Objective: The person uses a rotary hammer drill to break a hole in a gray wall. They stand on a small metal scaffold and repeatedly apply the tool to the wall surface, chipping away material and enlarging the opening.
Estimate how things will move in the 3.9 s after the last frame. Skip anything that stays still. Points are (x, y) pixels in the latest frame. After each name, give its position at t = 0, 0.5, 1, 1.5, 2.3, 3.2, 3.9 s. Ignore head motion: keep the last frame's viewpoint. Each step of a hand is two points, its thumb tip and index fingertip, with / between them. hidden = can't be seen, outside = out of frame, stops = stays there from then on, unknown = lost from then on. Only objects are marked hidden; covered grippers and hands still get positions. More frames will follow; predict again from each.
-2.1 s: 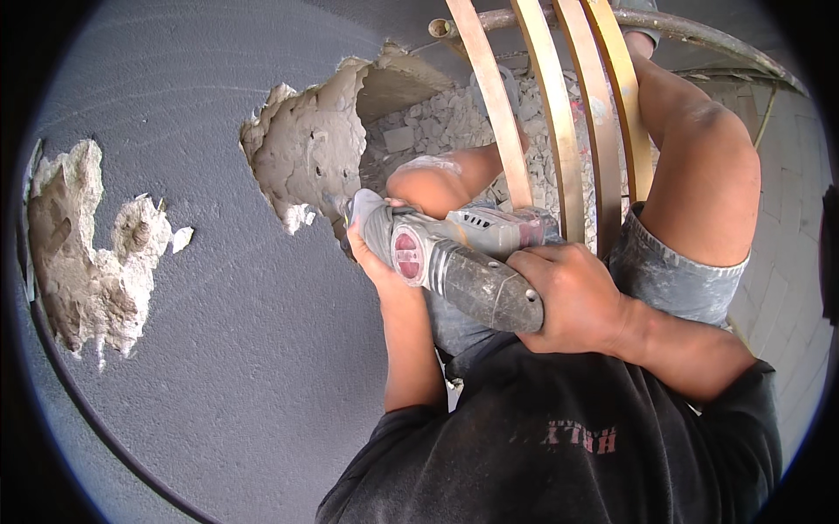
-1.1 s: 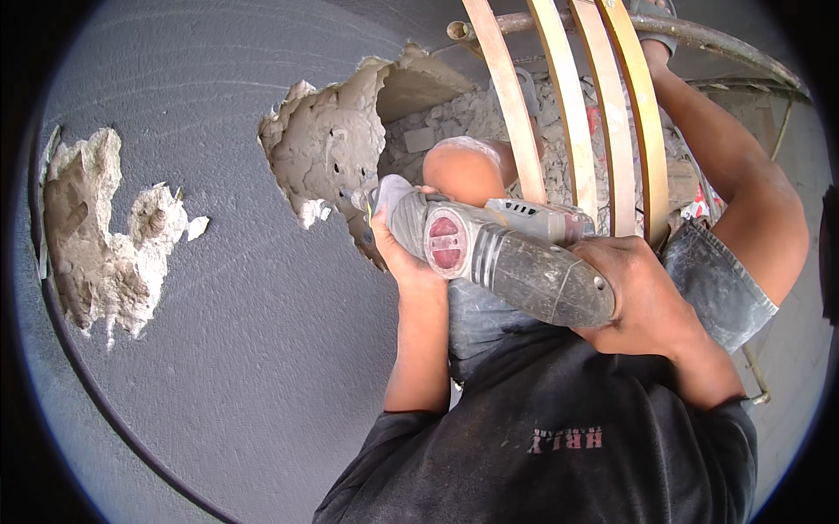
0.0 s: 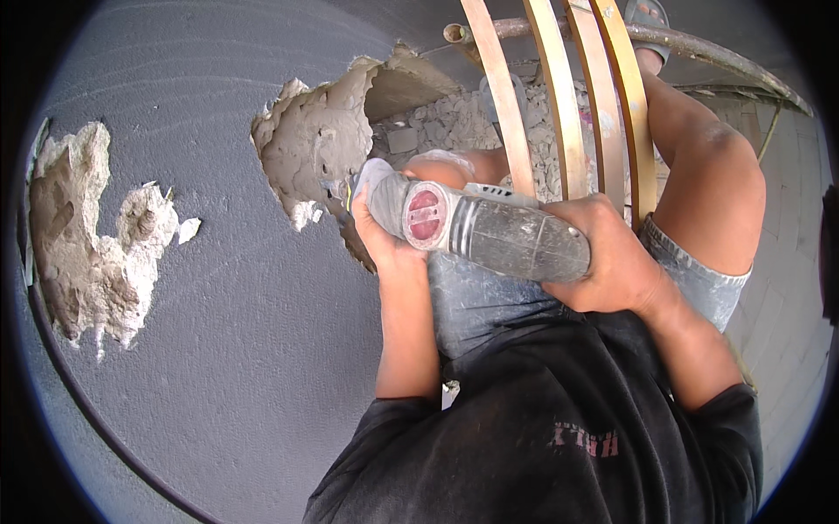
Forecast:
gray and red rotary hammer drill: (461, 221) (453, 220) (430, 220) (440, 222) (511, 237) (486, 278) (457, 266)
left hand: (362, 188)/(386, 170) (359, 190)/(383, 173) (342, 185)/(365, 170) (351, 191)/(373, 177) (395, 221)/(422, 199) (371, 245)/(398, 225) (356, 238)/(381, 218)
right hand: (550, 282)/(539, 233) (536, 280)/(529, 232) (502, 266)/(496, 228) (522, 282)/(508, 228) (612, 279)/(594, 237) (576, 348)/(565, 301) (534, 339)/(532, 299)

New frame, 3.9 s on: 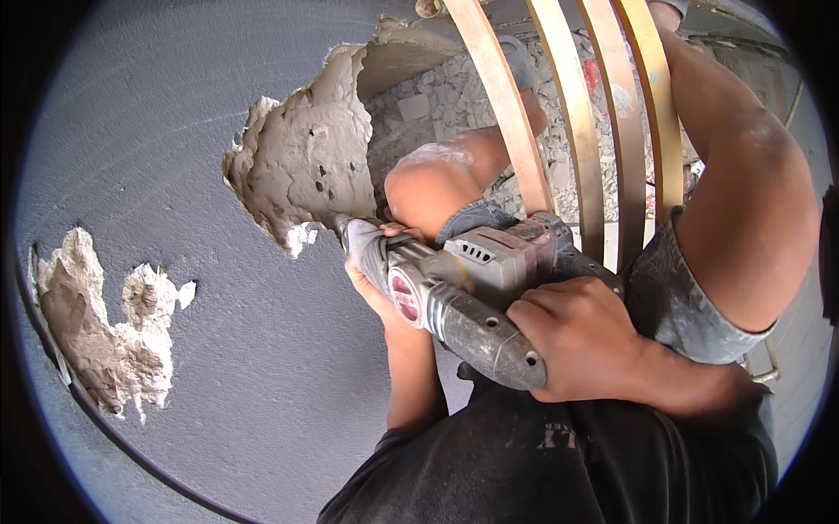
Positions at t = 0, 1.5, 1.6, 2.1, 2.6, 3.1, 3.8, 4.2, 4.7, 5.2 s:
gray and red rotary hammer drill: (456, 286) (484, 285) (482, 283) (444, 267) (503, 287) (480, 291) (461, 279) (460, 267) (456, 275) (481, 290)
left hand: (353, 256)/(377, 230) (368, 245)/(398, 221) (367, 243)/(397, 220) (347, 234)/(372, 212) (382, 248)/(417, 223) (371, 265)/(396, 238) (359, 258)/(387, 231) (364, 253)/(387, 230) (361, 254)/(384, 234) (373, 265)/(400, 237)
right hand: (535, 366)/(533, 329) (573, 359)/(565, 307) (573, 359)/(565, 307) (525, 345)/(516, 293) (607, 364)/(594, 315) (565, 357)/(564, 332) (548, 351)/(539, 312) (540, 349)/(525, 301) (530, 347)/(523, 313) (573, 353)/(558, 326)

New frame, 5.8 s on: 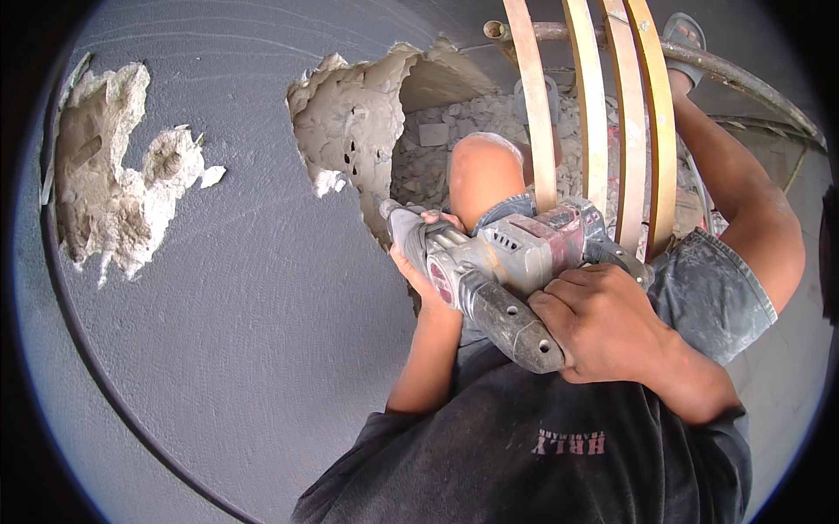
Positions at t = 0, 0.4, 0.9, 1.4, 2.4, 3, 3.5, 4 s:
gray and red rotary hammer drill: (492, 269) (489, 254) (479, 243) (470, 240) (482, 247) (469, 269) (477, 254) (475, 244)
left hand: (395, 240)/(417, 218) (395, 230)/(421, 211) (392, 222)/(416, 204) (383, 222)/(406, 203) (389, 230)/(417, 202) (376, 242)/(399, 225) (384, 231)/(403, 213) (384, 227)/(408, 203)
right hand: (560, 338)/(554, 315) (563, 310)/(555, 280) (547, 288)/(538, 263) (540, 302)/(520, 259) (554, 294)/(535, 265) (507, 336)/(505, 319) (526, 311)/(520, 288) (539, 296)/(524, 264)

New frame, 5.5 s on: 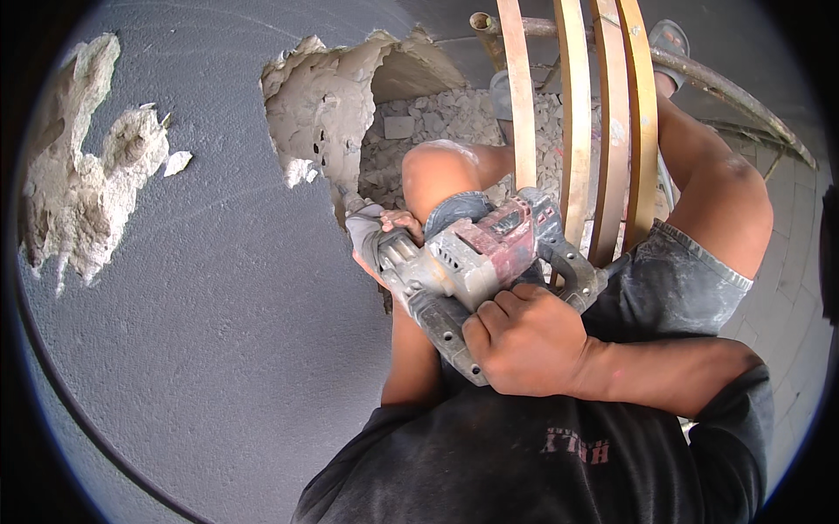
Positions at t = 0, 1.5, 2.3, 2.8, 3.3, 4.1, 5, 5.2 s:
gray and red rotary hammer drill: (459, 269) (458, 253) (463, 257) (449, 246) (499, 263) (481, 259) (479, 260) (458, 253)
left hand: (353, 248)/(377, 215) (355, 230)/(389, 204) (358, 228)/(391, 204) (344, 232)/(374, 198) (370, 225)/(416, 200) (364, 221)/(396, 195) (358, 236)/(391, 207) (348, 225)/(378, 205)
right hand: (487, 343)/(494, 328) (523, 315)/(518, 289) (529, 325)/(520, 286) (507, 304)/(509, 284) (578, 342)/(575, 292) (553, 332)/(550, 288) (560, 326)/(556, 295) (535, 321)/(536, 293)

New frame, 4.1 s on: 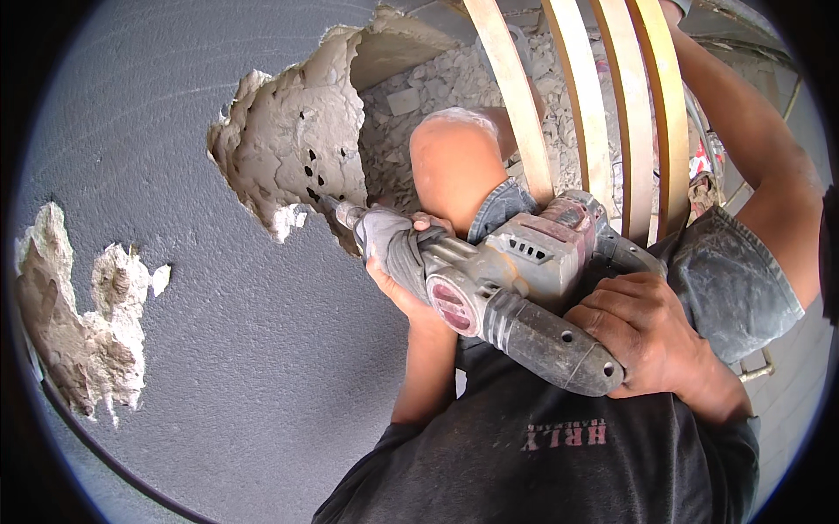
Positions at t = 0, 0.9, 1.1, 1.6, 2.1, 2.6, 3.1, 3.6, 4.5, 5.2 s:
gray and red rotary hammer drill: (498, 284) (496, 287) (474, 278) (500, 295) (489, 295) (509, 278) (492, 250) (464, 243) (511, 262) (485, 240)
left hand: (369, 257)/(397, 216) (368, 273)/(396, 230) (358, 257)/(384, 226) (360, 277)/(396, 228) (359, 251)/(398, 212) (365, 222)/(417, 201) (357, 196)/(393, 176) (340, 193)/(376, 172) (369, 203)/(414, 182) (347, 183)/(385, 161)
right hand: (585, 361)/(578, 318) (590, 359)/(584, 328) (562, 357)/(560, 328) (592, 374)/(585, 340) (587, 383)/(583, 333) (616, 363)/(608, 305) (606, 325)/(613, 289) (579, 320)/(579, 286) (616, 347)/(612, 296) (592, 326)/(594, 289)

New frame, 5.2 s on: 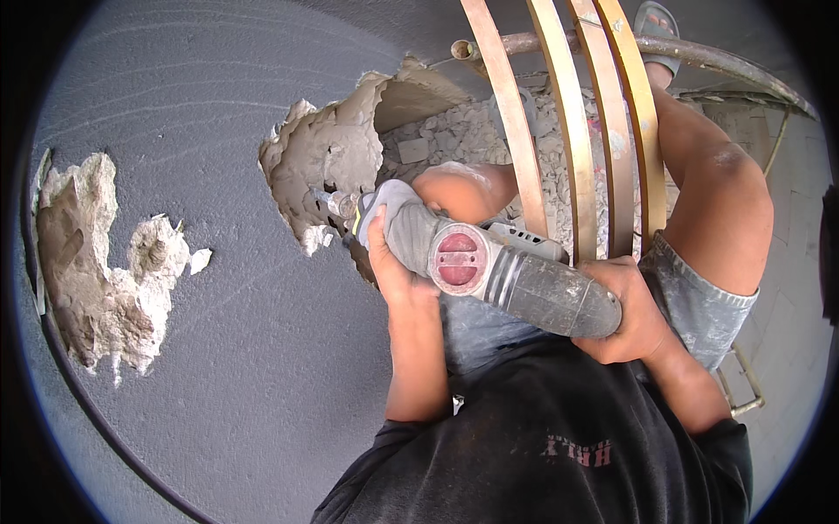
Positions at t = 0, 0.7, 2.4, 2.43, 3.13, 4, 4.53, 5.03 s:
gray and red rotary hammer drill: (490, 263) (460, 260) (471, 283) (469, 280) stops
left hand: (376, 210)/(410, 196) (362, 208)/(389, 197) (375, 237)/(413, 225) (374, 237)/(411, 223) (377, 232)/(411, 216) (375, 229)/(405, 215) stops
right hand: (577, 332)/(578, 302) (542, 328)/(537, 286) (539, 353)/(530, 314) (539, 351)/(529, 311) (555, 348)/(543, 302) stops

